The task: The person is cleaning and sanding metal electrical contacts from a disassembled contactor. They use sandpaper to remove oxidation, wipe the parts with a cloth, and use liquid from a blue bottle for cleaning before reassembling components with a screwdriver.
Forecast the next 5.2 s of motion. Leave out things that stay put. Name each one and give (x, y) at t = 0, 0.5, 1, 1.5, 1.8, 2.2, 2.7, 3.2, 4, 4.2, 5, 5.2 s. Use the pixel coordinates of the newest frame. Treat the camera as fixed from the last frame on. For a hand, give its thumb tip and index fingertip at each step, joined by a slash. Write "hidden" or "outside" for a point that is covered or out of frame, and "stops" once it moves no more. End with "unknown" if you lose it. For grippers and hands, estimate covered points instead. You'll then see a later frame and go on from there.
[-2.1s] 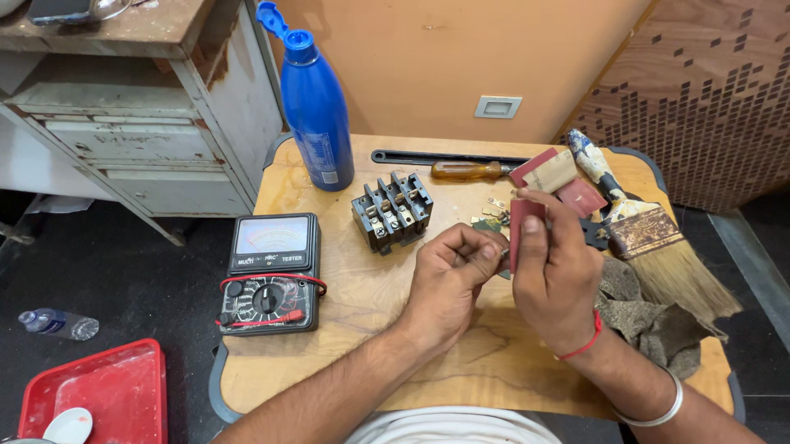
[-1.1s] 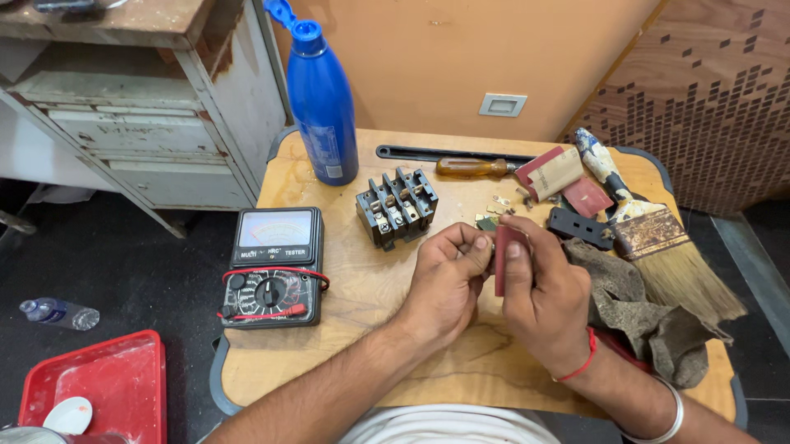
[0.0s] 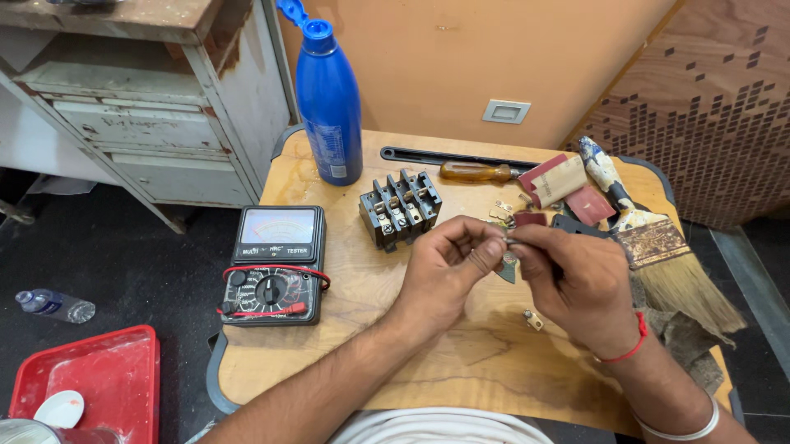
folded red sandpaper piece: (530, 222) (549, 230) (509, 255) (525, 227) (535, 201) (516, 226) (503, 251) (512, 225) (513, 256) (524, 252) (524, 266) (537, 240)
small metal electrical contact: (507, 241) (501, 241) (506, 249) (510, 257) (516, 255) (507, 259) (501, 252) (495, 245) (497, 241) (492, 239) (508, 244) (491, 232)
left hand: (497, 245)/(503, 238) (493, 248)/(495, 234) (496, 254)/(495, 246) (504, 261)/(503, 254) (504, 261)/(503, 254) (500, 259)/(497, 252) (489, 241)/(489, 241) (483, 241)/(484, 244) (481, 235)/(489, 236) (471, 232)/(481, 237) (494, 249)/(499, 239) (478, 235)/(483, 233)
right hand: (514, 247)/(518, 234) (546, 241)/(555, 203) (524, 230)/(523, 203) (532, 223)/(535, 199) (550, 199)/(548, 178) (527, 221)/(530, 197) (513, 234)/(523, 206) (516, 233)/(526, 208) (525, 237)/(533, 212) (528, 231)/(523, 215) (522, 243)/(514, 234) (540, 236)/(527, 217)

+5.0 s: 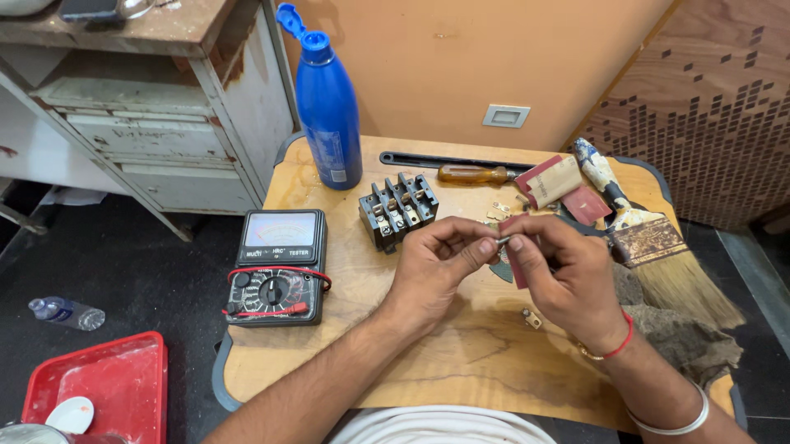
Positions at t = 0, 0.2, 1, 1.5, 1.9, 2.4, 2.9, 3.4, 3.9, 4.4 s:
folded red sandpaper piece: (518, 263) (531, 237) (506, 245) (538, 224) (518, 231) (504, 248) (504, 233) (535, 231) (524, 227) (512, 236)
small metal electrical contact: (502, 242) (486, 230) (496, 239) (502, 244) (500, 241) (494, 241) (496, 250) (507, 252) (506, 243) (500, 251)
left hand: (488, 246)/(493, 236) (473, 233)/(478, 231) (488, 241)/(492, 243) (488, 242)/(492, 241) (483, 237)/(490, 234) (480, 240)/(487, 236) (490, 253)/(487, 248) (496, 256)/(497, 251) (492, 249)/(499, 240) (489, 249)/(493, 244)
right hand: (516, 240)/(508, 231) (533, 233)/(520, 214) (520, 223)/(516, 202) (544, 196)/(534, 190) (512, 241)/(511, 235) (516, 232)/(507, 215) (512, 225)/(510, 206) (542, 211)/(530, 202) (521, 240)/(518, 238) (518, 227)/(512, 219)

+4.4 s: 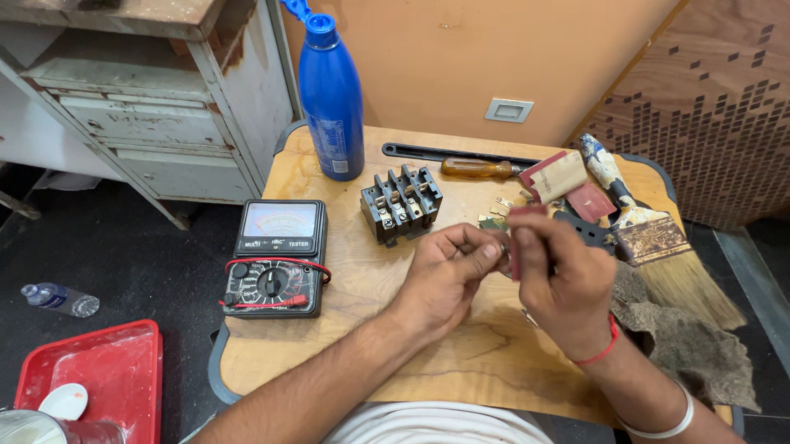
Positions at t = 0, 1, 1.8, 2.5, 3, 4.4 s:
folded red sandpaper piece: (520, 234) (518, 231) (509, 250) (544, 238) (540, 237) (527, 233)
left hand: (495, 247)/(499, 242) (501, 249)/(501, 248) (493, 246)/(500, 243) (481, 233)/(499, 247) (499, 240)/(509, 250) (506, 254)/(507, 263)
right hand: (526, 225)/(520, 217) (533, 211)/(525, 205) (523, 228)/(521, 212) (519, 255)/(528, 239) (519, 245)/(524, 234) (528, 229)/(513, 218)

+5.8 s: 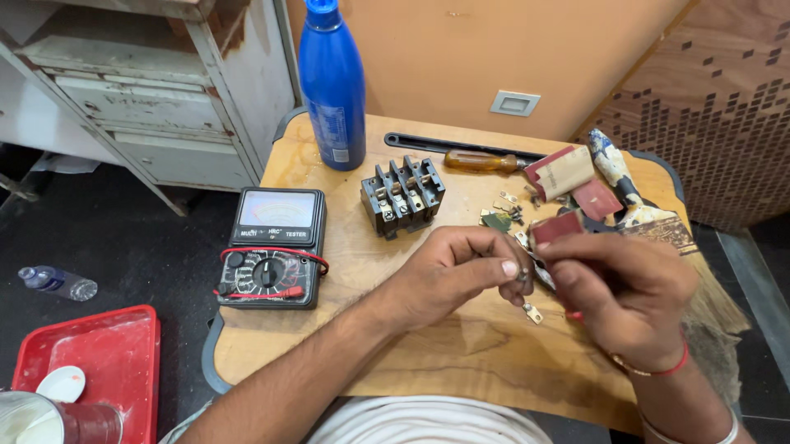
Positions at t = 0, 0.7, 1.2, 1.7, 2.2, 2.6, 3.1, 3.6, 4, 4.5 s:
folded red sandpaper piece: (555, 232) (555, 233) (512, 253) (524, 231) (524, 245) (518, 252) (511, 227) (537, 244) (522, 231) (545, 231)
small metal electrical contact: (522, 274) (517, 245) (506, 242) (514, 251) (513, 260) (513, 264) (520, 280) (514, 253) (509, 260) (503, 237)
left hand: (508, 267)/(514, 284) (504, 247)/(519, 242) (502, 243)/(509, 240) (506, 247)/(510, 249) (506, 252)/(508, 260) (506, 263)/(505, 272) (517, 276)/(518, 282) (506, 251)/(515, 247) (502, 253)/(504, 254) (485, 230)/(490, 232)
right hand: (562, 261)/(555, 246) (560, 238)/(545, 232) (528, 234)/(530, 204) (536, 230)/(537, 203) (536, 233)/(529, 208) (524, 244)/(508, 220) (523, 218)/(517, 194) (543, 253)/(531, 241) (524, 244)/(517, 232) (556, 230)/(570, 193)

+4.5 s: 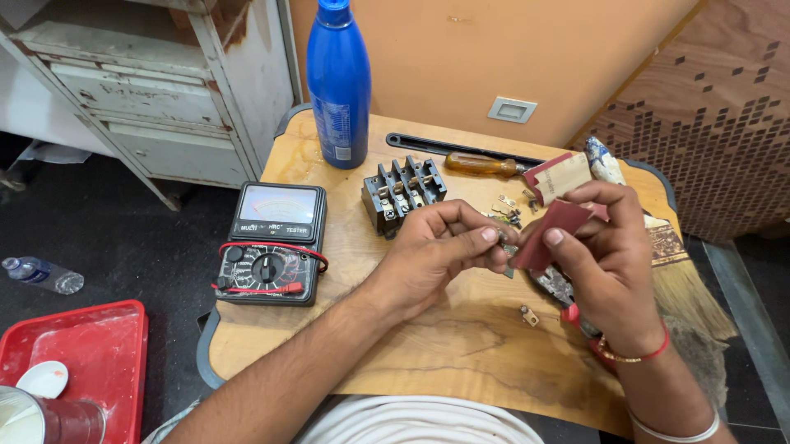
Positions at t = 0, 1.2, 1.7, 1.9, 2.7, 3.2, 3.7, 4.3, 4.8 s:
folded red sandpaper piece: (547, 234) (524, 249) (519, 250) (523, 246) (523, 249) (519, 247) stops
left hand: (489, 232)/(493, 234) (497, 243)/(499, 240) (493, 241)/(491, 239) (499, 249)/(496, 245) (499, 244)/(499, 244) (496, 232)/(505, 235) (500, 235)/(506, 248) (494, 226)/(493, 254) (492, 231)/(495, 253)
right hand: (558, 234)/(572, 198) (525, 248)/(533, 247) (522, 250)/(530, 255) (525, 246)/(534, 253) (527, 247)/(531, 252) (520, 243)/(533, 247) (522, 241)/(532, 244) (517, 241)/(528, 244) (517, 240)/(526, 244)

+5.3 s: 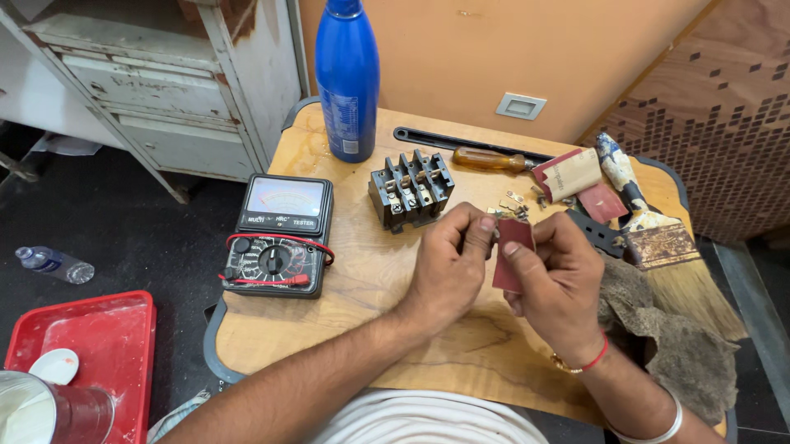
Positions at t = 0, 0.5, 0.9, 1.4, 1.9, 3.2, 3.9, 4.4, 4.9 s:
folded red sandpaper piece: (512, 252) (510, 251) (520, 234) (567, 207) (520, 241) (516, 243) (529, 236) (535, 238) (539, 237)
left hand: (494, 222)/(495, 242) (494, 224)/(495, 242) (496, 225)/(495, 246) (488, 224)/(493, 248) (488, 225)/(492, 249) (491, 229)/(501, 239) (509, 243)/(512, 247) (508, 239)/(516, 241) (511, 247)/(520, 246)
right hand: (515, 239)/(529, 247) (515, 237)/(530, 242) (517, 235)/(531, 243) (572, 201)/(576, 206) (522, 234)/(516, 243) (516, 235)/(526, 249) (527, 234)/(535, 244) (535, 235)/(540, 244) (538, 235)/(544, 249)

